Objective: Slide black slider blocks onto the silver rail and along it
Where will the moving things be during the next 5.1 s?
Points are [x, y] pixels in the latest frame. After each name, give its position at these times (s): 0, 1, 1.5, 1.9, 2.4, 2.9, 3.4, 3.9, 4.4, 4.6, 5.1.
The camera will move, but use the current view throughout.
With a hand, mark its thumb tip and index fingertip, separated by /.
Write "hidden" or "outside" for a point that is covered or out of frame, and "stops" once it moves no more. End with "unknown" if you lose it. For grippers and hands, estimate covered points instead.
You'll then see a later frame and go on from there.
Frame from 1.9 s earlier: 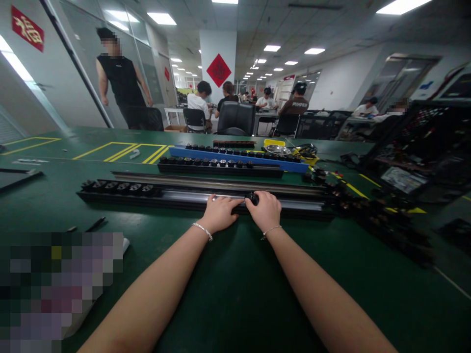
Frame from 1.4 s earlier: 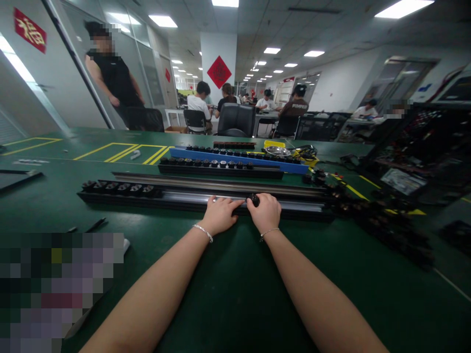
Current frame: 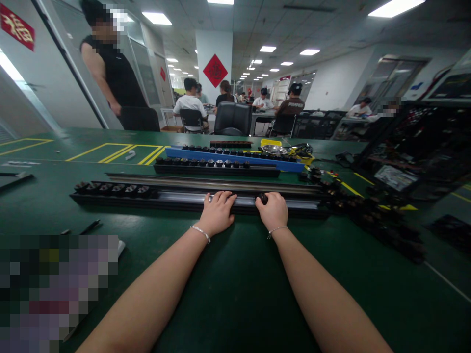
black slider block: [263, 198] [269, 199] [274, 200] [276, 200] [280, 200] [286, 200] [293, 200] [297, 199] [303, 200] [306, 200] [314, 201]
right hand: [259, 198]/[262, 196] [263, 199]/[269, 201] [267, 199]/[272, 201] [269, 199]/[275, 201] [273, 200]/[279, 202] [279, 200]/[284, 201] [286, 200]/[291, 202] [290, 200]/[296, 201] [297, 201]/[304, 202] [299, 201]/[306, 202] [307, 200]/[315, 202]

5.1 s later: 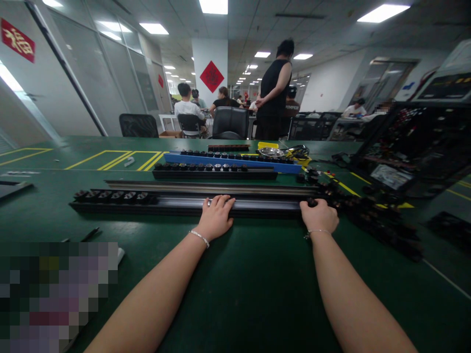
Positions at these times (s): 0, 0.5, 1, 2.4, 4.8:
black slider block: [312, 202] [320, 203] [324, 203] [349, 206] hidden
left hand: [232, 218]/[235, 200] [231, 218]/[236, 200] [231, 218]/[235, 200] [231, 218]/[235, 200] [158, 197]/[144, 190]
right hand: [305, 202]/[313, 203] [312, 202]/[319, 204] [316, 203]/[324, 203] [340, 205]/[349, 206] [306, 205]/[305, 197]

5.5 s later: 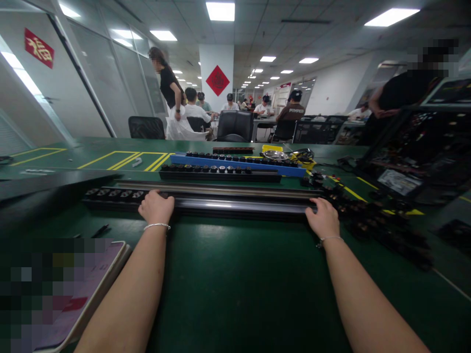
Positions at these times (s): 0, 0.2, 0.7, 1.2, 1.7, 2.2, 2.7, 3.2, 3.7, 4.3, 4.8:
black slider block: [163, 196] [166, 197] [169, 197] [172, 198] [175, 198] [179, 199] [186, 199] [190, 199] [196, 200] [202, 200] [208, 200]
left hand: [170, 197]/[159, 194] [172, 198]/[157, 197] [176, 198]/[167, 198] [178, 199]/[169, 198] [179, 200]/[171, 200] [183, 200]/[176, 200] [190, 201]/[183, 201] [194, 201]/[187, 202] [201, 201]/[193, 202] [207, 201]/[198, 203] [212, 202]/[204, 203]

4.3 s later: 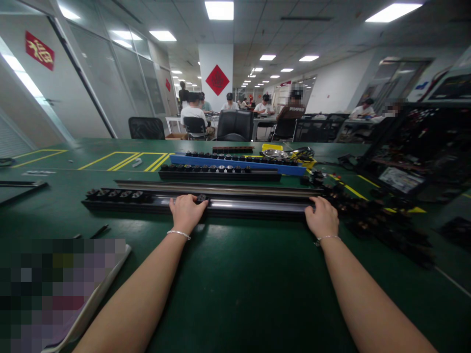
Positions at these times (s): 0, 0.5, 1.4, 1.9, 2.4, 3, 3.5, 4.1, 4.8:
black slider block: [201, 199] [208, 199] [213, 200] [217, 200] [221, 201] [225, 201] [229, 202] [236, 202] [239, 202]
left hand: [206, 200]/[198, 202] [211, 201]/[203, 202] [214, 201]/[209, 202] [216, 202]/[213, 202] [218, 204]/[217, 201] [217, 208]/[220, 204] [221, 210]/[223, 204] [226, 217]/[229, 204] [230, 222]/[234, 207]
right hand: [310, 207]/[310, 199] [311, 207]/[310, 199] [310, 207]/[309, 199] [310, 207]/[309, 199] [311, 207]/[310, 199] [311, 207]/[310, 199] [310, 207]/[310, 198] [310, 207]/[310, 199] [276, 204]/[275, 195]

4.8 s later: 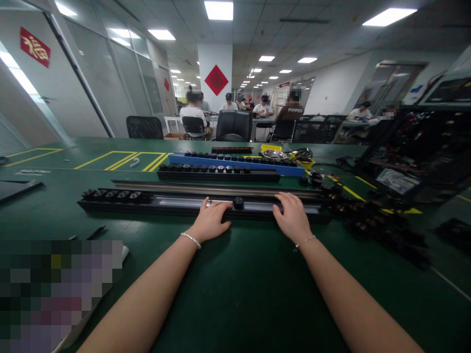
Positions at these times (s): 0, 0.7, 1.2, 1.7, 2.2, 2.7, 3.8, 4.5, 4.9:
black slider block: [238, 203] [239, 203] [240, 203] [242, 202] [245, 202] [247, 202] [255, 203] [263, 202] [268, 203]
right hand: [275, 205]/[274, 196] [238, 208]/[242, 198] [237, 204]/[241, 198] [240, 204]/[244, 199] [242, 204]/[245, 198] [245, 204]/[247, 199] [253, 204]/[256, 199] [260, 204]/[263, 199] [264, 204]/[266, 199]

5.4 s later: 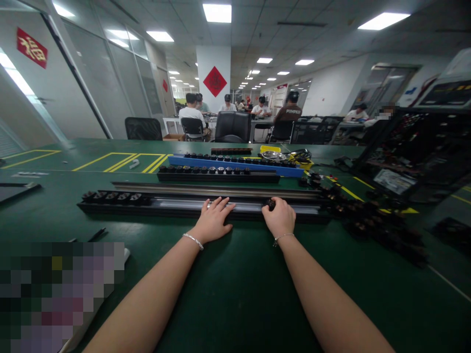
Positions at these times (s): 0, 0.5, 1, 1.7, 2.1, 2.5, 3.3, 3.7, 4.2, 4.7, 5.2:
black slider block: [272, 204] [275, 205] [280, 205] [287, 205] [289, 204] [292, 204] [298, 204] [301, 204] [305, 204] [308, 205] [309, 205]
right hand: [268, 206]/[271, 200] [272, 206]/[274, 200] [275, 206]/[277, 201] [282, 206]/[285, 201] [284, 207]/[286, 202] [287, 207]/[290, 202] [293, 207]/[297, 202] [296, 208]/[300, 202] [301, 208]/[305, 202] [303, 208]/[307, 202] [305, 209]/[310, 203]

